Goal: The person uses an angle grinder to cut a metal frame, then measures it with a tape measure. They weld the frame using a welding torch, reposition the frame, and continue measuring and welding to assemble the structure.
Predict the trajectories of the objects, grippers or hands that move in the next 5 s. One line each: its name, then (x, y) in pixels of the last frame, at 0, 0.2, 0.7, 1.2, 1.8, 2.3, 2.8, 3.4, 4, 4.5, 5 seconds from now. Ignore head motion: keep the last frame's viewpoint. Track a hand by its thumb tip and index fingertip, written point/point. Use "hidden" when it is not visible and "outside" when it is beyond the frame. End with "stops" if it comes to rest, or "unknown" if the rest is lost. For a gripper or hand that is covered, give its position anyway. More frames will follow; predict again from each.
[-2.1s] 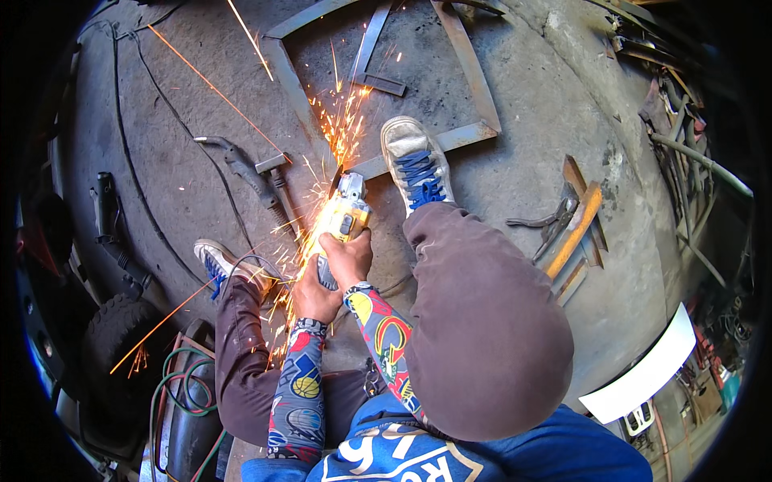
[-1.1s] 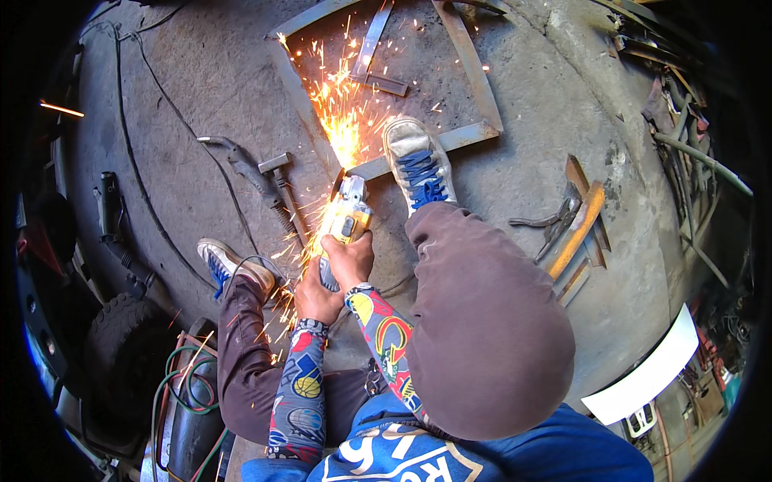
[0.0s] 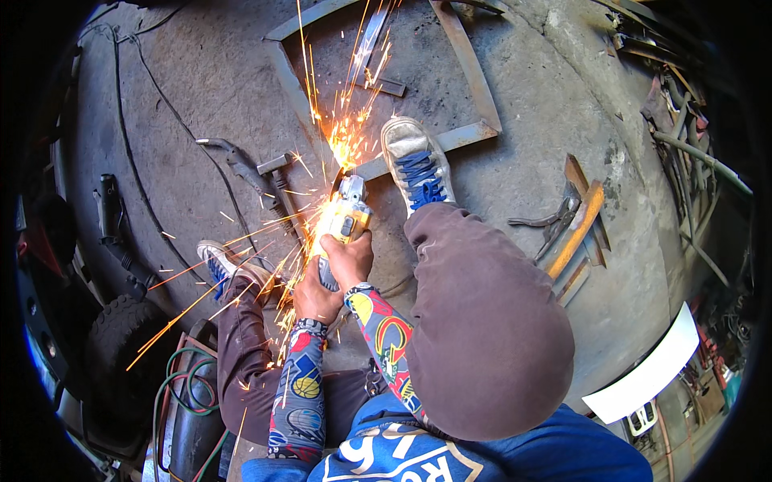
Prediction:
yellow angle grinder: (343, 223) (343, 223) (342, 223) (343, 220) (341, 229) (344, 223) (342, 248) (343, 232) (345, 224) stops
left hand: (348, 282)/(316, 254) (349, 283)/(317, 257) (348, 283)/(315, 259) (349, 281)/(314, 254) (346, 288)/(315, 265) (348, 282)/(316, 255) (343, 306)/(312, 281) (347, 292)/(315, 266) (353, 286)/(319, 260) (352, 280)/(317, 253) (355, 282)/(323, 258)

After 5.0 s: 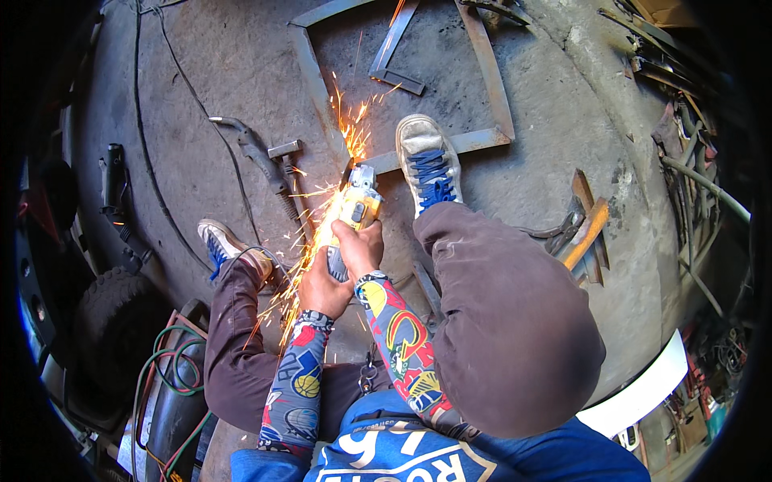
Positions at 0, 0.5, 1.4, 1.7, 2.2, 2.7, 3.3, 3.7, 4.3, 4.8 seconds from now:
yellow angle grinder: (353, 211) (354, 210) (350, 216) (350, 217) (351, 214) (351, 216) (352, 210) (353, 208) (336, 248) (286, 267)
left hand: (355, 275)/(325, 248) (356, 272)/(323, 246) (350, 282)/(322, 256) (348, 280)/(321, 254) (350, 279)/(321, 253) (349, 278)/(322, 255) (352, 276)/(322, 248) (354, 273)/(324, 250) (340, 304)/(313, 279) (328, 310)/(292, 295)
right hand: (335, 221)/(360, 224) (338, 223)/(361, 221) (332, 224)/(354, 228) (332, 224)/(353, 228) (336, 225)/(354, 226) (335, 225)/(353, 226) (336, 219)/(353, 219) (336, 218)/(354, 218) (323, 251)/(342, 254) (287, 257)/(297, 239)

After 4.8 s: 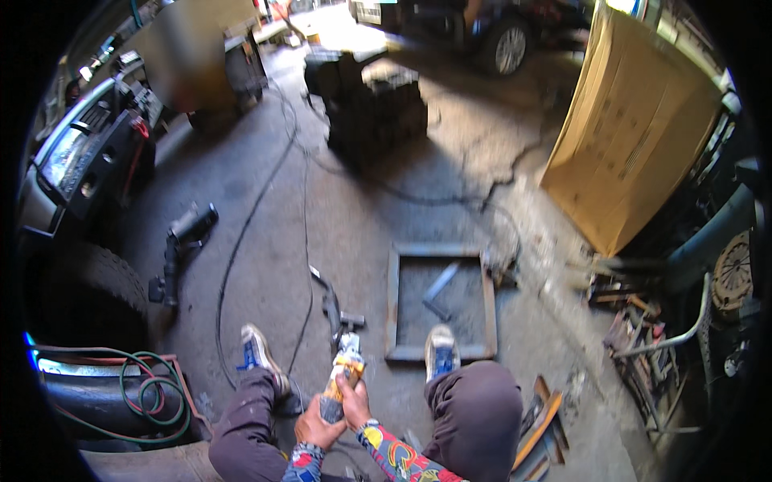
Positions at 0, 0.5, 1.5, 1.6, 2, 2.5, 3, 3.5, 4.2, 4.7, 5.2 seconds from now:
yellow angle grinder: (344, 375) (349, 397) (301, 381) (297, 362) (278, 325) (277, 337) (271, 334) stops
metal hammer: (351, 325) (351, 325) (351, 325) (351, 325) (351, 325) (351, 325) (351, 325) (351, 325) (351, 342) (370, 362) (369, 378)
left hand: (349, 421)/(325, 402) (369, 440)/(360, 413) (330, 409)/(320, 401) (322, 389)/(314, 386) (299, 347)/(282, 348) (296, 360)/(274, 355) (306, 375)/(282, 372) (351, 409)/(349, 409) (357, 376)/(345, 370) (384, 397)/(369, 385) (382, 411)/(372, 405)
right hand: (338, 375)/(341, 373) (338, 412)/(346, 381) (362, 408)/(373, 393) (361, 402)/(370, 386) (384, 359)/(400, 348) (368, 362)/(374, 347) (350, 364)/(366, 347) (410, 285)/(421, 291) (388, 316)/(404, 316) stops

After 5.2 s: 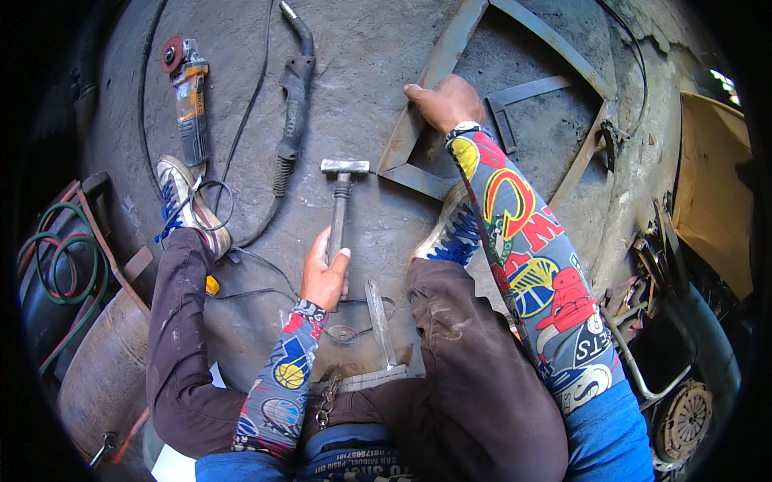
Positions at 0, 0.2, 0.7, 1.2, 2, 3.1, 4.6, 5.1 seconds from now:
metal hammer: (340, 205) (342, 220) (345, 231) stops
yellow tape measure: (211, 286) (211, 286) (211, 286) (216, 285) (308, 289) outside outside outside
left hand: (346, 254)/(335, 230) (353, 265)/(337, 250) (233, 275)/(234, 281) (224, 285)/(223, 289) (270, 278)/(270, 267) outside outside outside
right hand: (414, 89)/(443, 94) (412, 91)/(439, 97) (420, 90)/(452, 103) (417, 95)/(455, 107) (344, 177)/(365, 157) (627, 110)/(625, 111) (417, 77)/(453, 67) (415, 78)/(454, 68)

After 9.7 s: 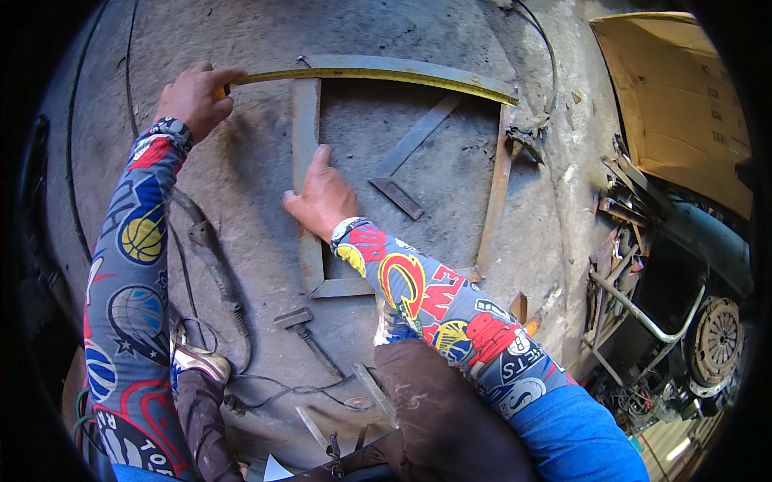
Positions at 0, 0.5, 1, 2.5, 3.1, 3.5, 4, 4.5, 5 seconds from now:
yellow tape measure: (221, 92) (227, 89) (229, 88) (104, 261) (129, 386) (133, 380) (222, 291) (239, 284) (248, 289)
left hand: (222, 97)/(238, 71) (226, 96)/(241, 69) (226, 94)/(242, 68) (110, 269)/(119, 242) (138, 394)/(139, 379) (141, 387)/(143, 374) (227, 300)/(235, 279) (244, 297)/(249, 273) (256, 299)/(257, 275)

